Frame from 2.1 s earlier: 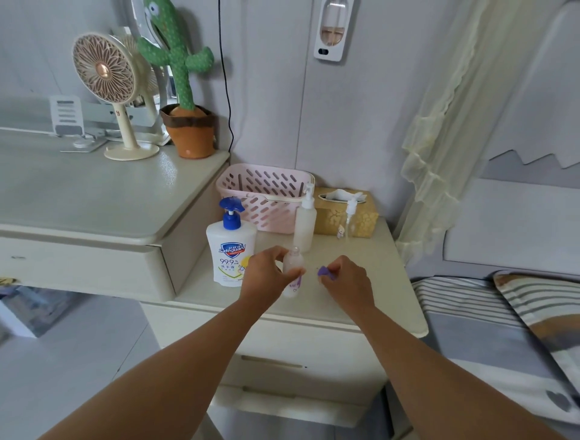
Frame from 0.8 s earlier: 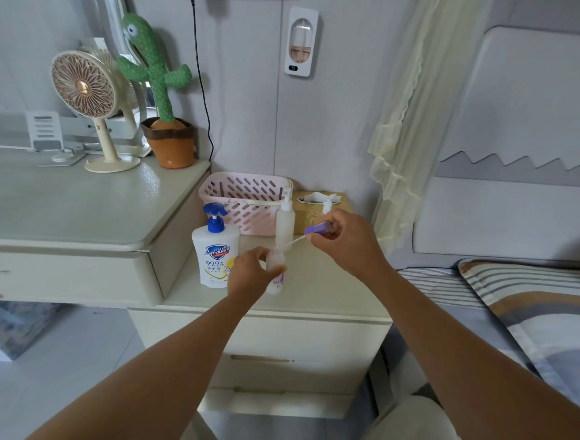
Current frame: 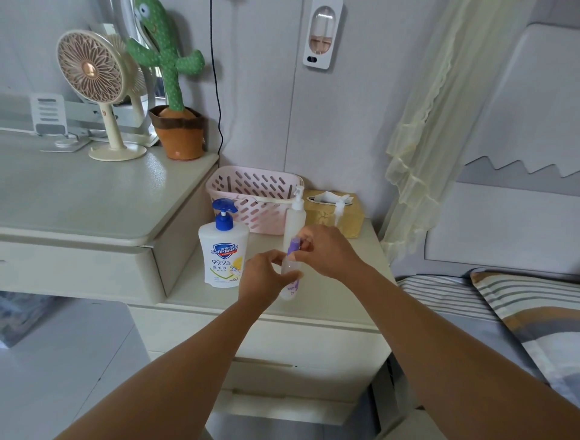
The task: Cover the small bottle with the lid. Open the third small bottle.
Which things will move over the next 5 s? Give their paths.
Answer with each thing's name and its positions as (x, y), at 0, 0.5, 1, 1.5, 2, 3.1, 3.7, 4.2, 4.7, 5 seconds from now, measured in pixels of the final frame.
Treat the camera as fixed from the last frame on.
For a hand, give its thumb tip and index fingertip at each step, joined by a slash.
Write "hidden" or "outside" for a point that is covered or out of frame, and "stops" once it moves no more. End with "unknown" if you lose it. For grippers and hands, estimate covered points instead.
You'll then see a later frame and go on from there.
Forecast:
small bottle with purple label: (290, 277) (290, 278) (291, 279) (290, 280) (292, 280) (292, 282) (284, 240) (282, 230) stops
purple spray cap with tube: (294, 246) (296, 245) (294, 250) (294, 250) (295, 251) (296, 249) (282, 226) (280, 212) stops
small clear bottle with bear sticker: (334, 229) (334, 229) (334, 229) (334, 229) (334, 229) (334, 229) (334, 229) (334, 229) (331, 228) (323, 244)
left hand: (302, 271)/(289, 258) (302, 274)/(289, 263) (304, 274)/(290, 263) (305, 275)/(291, 264) (305, 276)/(292, 264) (303, 275)/(291, 263) (286, 240)/(275, 231) (282, 230)/(272, 220) (286, 236)/(274, 228) (290, 234)/(273, 226)
right hand: (290, 253)/(296, 248) (282, 251)/(297, 245) (295, 257)/(290, 242) (287, 255)/(294, 241) (291, 255)/(293, 242) (291, 255)/(298, 247) (322, 267)/(326, 264) (332, 218)/(348, 216) (337, 203)/(336, 205) (324, 217)/(334, 226)

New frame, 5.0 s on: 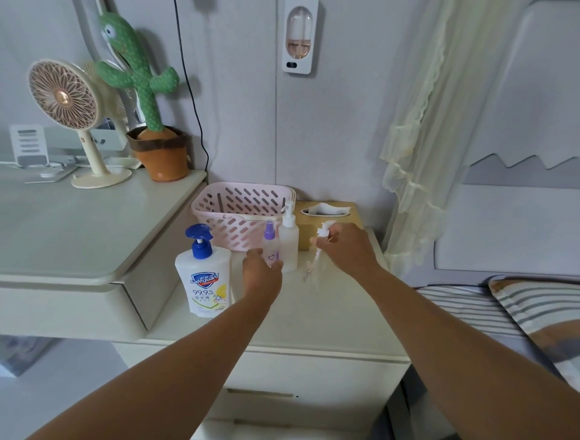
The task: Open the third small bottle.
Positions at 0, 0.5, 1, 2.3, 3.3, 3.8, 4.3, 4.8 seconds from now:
small clear bottle with bear sticker: (314, 265) (303, 271) (283, 301) (276, 304) (270, 282) (280, 287) (278, 290) (282, 286)
white pump cap with tube: (324, 232) (328, 245) (325, 245) (323, 293) (343, 275) (334, 303) hidden hidden
left hand: (278, 256)/(261, 247) (320, 283)/(299, 265) (313, 279)/(298, 289) (289, 320)/(281, 284) (275, 295)/(266, 275) (289, 294)/(275, 283) (290, 283)/(270, 276) (254, 249)/(241, 251)
right hand: (314, 236)/(325, 245) (302, 243)/(319, 259) (303, 246)/(314, 263) (286, 296)/(301, 290) (330, 272)/(340, 269) (339, 299)/(349, 292) (288, 308)/(304, 284) (269, 303)/(287, 285)

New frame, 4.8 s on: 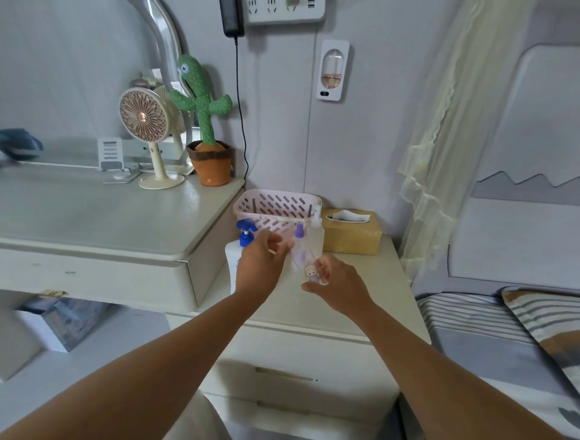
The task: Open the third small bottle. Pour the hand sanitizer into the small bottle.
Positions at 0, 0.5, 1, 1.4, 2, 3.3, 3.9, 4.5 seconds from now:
small clear bottle with bear sticker: (312, 270) (305, 265) (320, 255) (321, 255) (320, 249) (320, 254) (322, 259) (320, 261)
white hand sanitizer bottle with blue pump: (236, 263) (249, 267) (287, 271) (287, 273) (280, 270) stops
left hand: (292, 238)/(280, 241) (262, 253)/(253, 231) (297, 259)/(288, 238) (296, 264)/(289, 241) (268, 251)/(284, 231) (292, 215)/(298, 201) (313, 215)/(302, 210) (309, 214)/(301, 203)
right hand: (301, 284)/(316, 271) (302, 278)/(310, 265) (317, 266)/(325, 254) (318, 263)/(327, 251) (318, 259)/(324, 246) (313, 263)/(318, 250) (312, 266)/(318, 250) (311, 269)/(316, 253)

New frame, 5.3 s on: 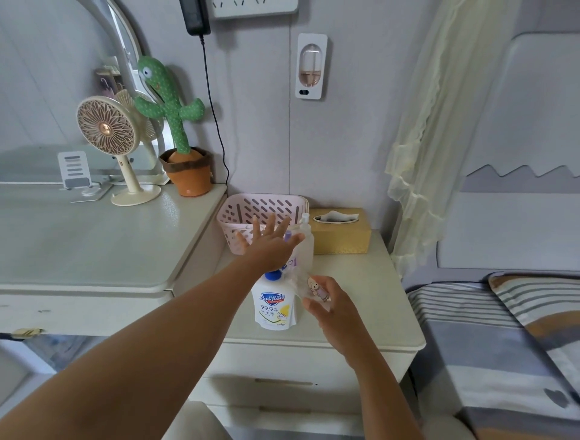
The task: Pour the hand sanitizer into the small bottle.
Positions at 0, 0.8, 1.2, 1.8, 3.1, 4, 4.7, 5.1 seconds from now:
left hand: (302, 232)/(290, 216) (298, 237)/(290, 220) (299, 235)/(292, 217) (296, 235)/(292, 219) (300, 238)/(291, 225) (298, 243)/(292, 226) (298, 236)/(296, 219) (300, 239)/(288, 225)
right hand: (304, 293)/(308, 277) (301, 298)/(306, 282) (301, 295)/(305, 281) (299, 298)/(307, 283) (302, 301)/(309, 283) (300, 301)/(308, 284) stops

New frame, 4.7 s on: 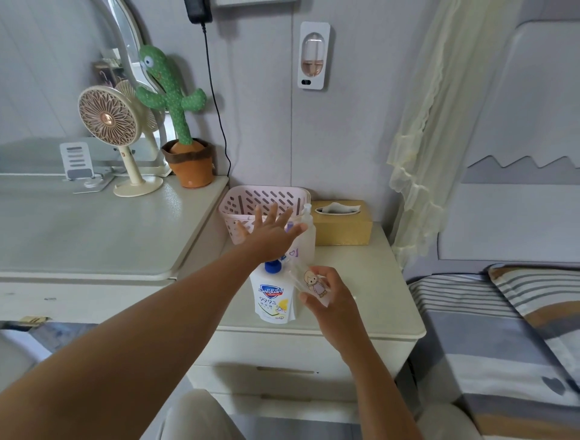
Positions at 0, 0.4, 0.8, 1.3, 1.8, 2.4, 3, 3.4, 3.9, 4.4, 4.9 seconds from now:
left hand: (300, 225)/(298, 208) (303, 228)/(290, 215) (296, 231)/(294, 215) (298, 227)/(290, 215) (300, 228)/(293, 212) (299, 228)/(293, 209) (299, 226)/(291, 207) (298, 225)/(290, 209) (296, 224)/(284, 209) stops

